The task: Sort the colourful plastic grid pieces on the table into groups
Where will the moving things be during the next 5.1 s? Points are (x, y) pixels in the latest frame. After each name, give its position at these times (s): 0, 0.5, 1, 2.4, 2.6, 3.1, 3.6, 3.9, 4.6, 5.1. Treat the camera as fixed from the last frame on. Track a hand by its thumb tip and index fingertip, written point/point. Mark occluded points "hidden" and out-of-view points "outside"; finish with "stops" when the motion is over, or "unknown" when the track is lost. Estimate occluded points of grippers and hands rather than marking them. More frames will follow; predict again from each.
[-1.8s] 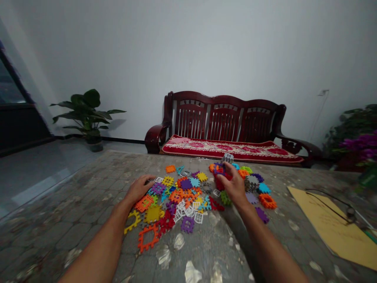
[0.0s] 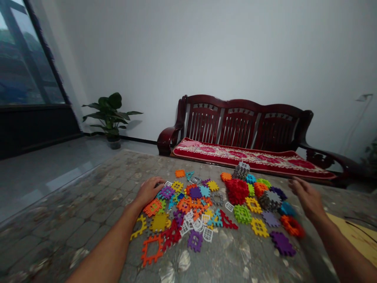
red grid piece: (171, 234) (171, 234) (172, 228) (165, 232) (172, 225) (177, 213) (177, 210) (178, 208) (184, 205) (187, 202)
left hand: (163, 185)/(166, 184) (160, 181)/(164, 178) (161, 181)/(164, 178) (161, 181)/(164, 179) (161, 182)/(164, 179) (162, 185)/(165, 181) (162, 194)/(161, 186) (162, 193)/(161, 186) (158, 189)/(161, 187) (154, 182)/(155, 178)

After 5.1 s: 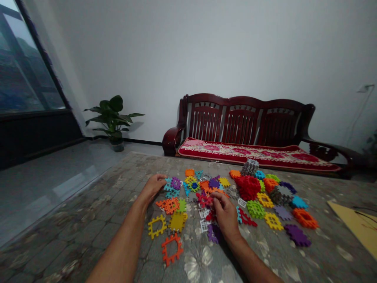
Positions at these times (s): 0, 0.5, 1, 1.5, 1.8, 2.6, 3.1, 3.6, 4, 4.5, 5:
yellow open frame piece: (157, 226) (157, 226) (157, 226) (157, 226) (157, 226) (163, 222) (167, 220) (171, 219) (185, 197) hidden hidden
solid yellow square piece: (177, 222) (177, 222) (177, 222) (177, 222) (177, 222) (177, 222) (175, 219) (178, 218) (193, 196) (190, 190) (190, 190)
orange open frame piece: (172, 249) (172, 249) (172, 249) (172, 249) (172, 249) (172, 249) (175, 242) (178, 241) (194, 213) hidden hidden
red grid piece: (204, 200) (198, 207) (198, 207) (198, 207) (198, 207) hidden hidden hidden hidden hidden hidden
left hand: (167, 183)/(167, 179) (164, 180)/(167, 175) (189, 189)/(191, 183) (186, 185)/(188, 180) (181, 187)/(183, 184) (159, 230)/(167, 219) (166, 227)/(169, 219) (172, 225)/(172, 218) (186, 203)/(189, 195) (215, 255)/(218, 213) (216, 220)/(214, 196)
right hand: (214, 197)/(210, 195) (218, 199)/(217, 189) (213, 197)/(209, 188) (218, 197)/(216, 189) (207, 214)/(203, 200) (182, 237)/(179, 218) (182, 238)/(179, 217) (188, 231)/(181, 209) (202, 205)/(196, 186) (219, 191)/(216, 185) (220, 195)/(218, 188)

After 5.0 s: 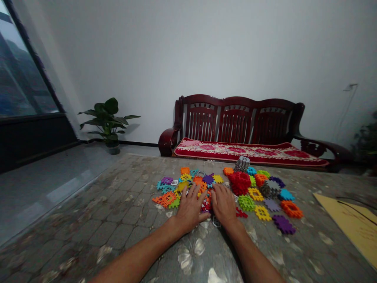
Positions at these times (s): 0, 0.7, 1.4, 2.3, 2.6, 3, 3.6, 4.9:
solid yellow square piece: (183, 186) (183, 187) (184, 185) hidden hidden hidden (173, 183) (173, 183)
left hand: (209, 214)/(207, 192) (178, 193)/(178, 179) (183, 192)/(185, 185) (180, 198)/(178, 197) (176, 196)/(177, 196) (182, 186)/(179, 189) (192, 186)/(192, 190) (195, 190)/(189, 182)
right hand: (213, 191)/(211, 185) (215, 191)/(213, 186) (217, 190)/(212, 187) (217, 193)/(210, 188) (217, 194)/(210, 189) (218, 194)/(210, 189) (203, 190)/(199, 190) (201, 202)/(199, 184)

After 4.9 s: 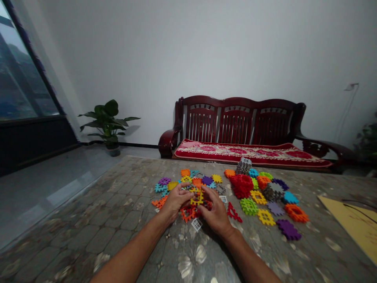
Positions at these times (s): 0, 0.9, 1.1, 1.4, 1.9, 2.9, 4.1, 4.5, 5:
yellow open frame piece: (196, 196) (167, 184) (168, 182) (169, 185) hidden hidden hidden hidden (173, 186)
yellow ring-hole grid piece: (186, 180) (186, 180) (186, 180) (186, 180) (186, 180) (187, 180) (187, 176) (181, 178) (183, 192)
left hand: (196, 194)/(190, 185) (167, 181)/(163, 173) (169, 180)/(163, 172) (170, 186)/(173, 177) (181, 184)/(184, 180) (187, 185)/(184, 177) (185, 176)/(184, 176) (177, 179)/(178, 175) (173, 187)/(175, 180)
right hand: (202, 206)/(200, 187) (214, 197)/(208, 190) (214, 198)/(208, 190) (214, 197)/(208, 191) (214, 197)/(208, 191) (215, 198)/(208, 193) (215, 199)/(208, 194) stops

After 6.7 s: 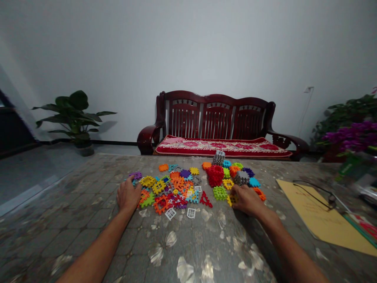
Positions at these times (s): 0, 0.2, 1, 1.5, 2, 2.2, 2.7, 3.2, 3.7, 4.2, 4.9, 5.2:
solid purple square piece: (249, 208) (249, 208) (249, 208) (249, 208) (248, 206) (249, 207) (237, 200) (233, 203) stops
yellow window grid piece: (232, 199) (232, 198) (228, 182) stops
right hand: (235, 204)/(233, 195) (236, 202)/(232, 195) (232, 183)/(229, 177) (232, 185)/(227, 179) (249, 213)/(248, 197) (250, 215)/(248, 195) (242, 209)/(238, 196) (247, 197)/(242, 192) (248, 196)/(242, 192) (246, 199)/(239, 191) (246, 194)/(246, 191) (239, 195)/(239, 195)

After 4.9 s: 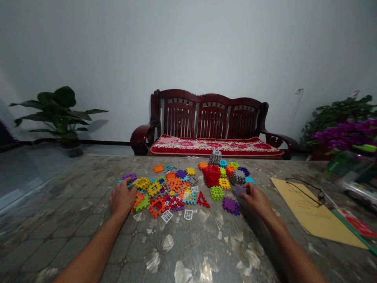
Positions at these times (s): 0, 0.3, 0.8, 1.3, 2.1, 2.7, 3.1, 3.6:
solid purple square piece: (231, 205) (231, 205) (231, 205) (231, 199) (234, 195) (233, 195) (232, 195) (231, 199)
solid lavender square piece: (239, 190) (232, 196) (159, 197) stops
right hand: (242, 194)/(242, 190) (235, 195)/(235, 195) (222, 192)/(221, 183) (233, 206)/(230, 195) (238, 198)/(236, 187) (237, 203)/(231, 190) (233, 202)/(230, 189) (235, 207)/(229, 191)

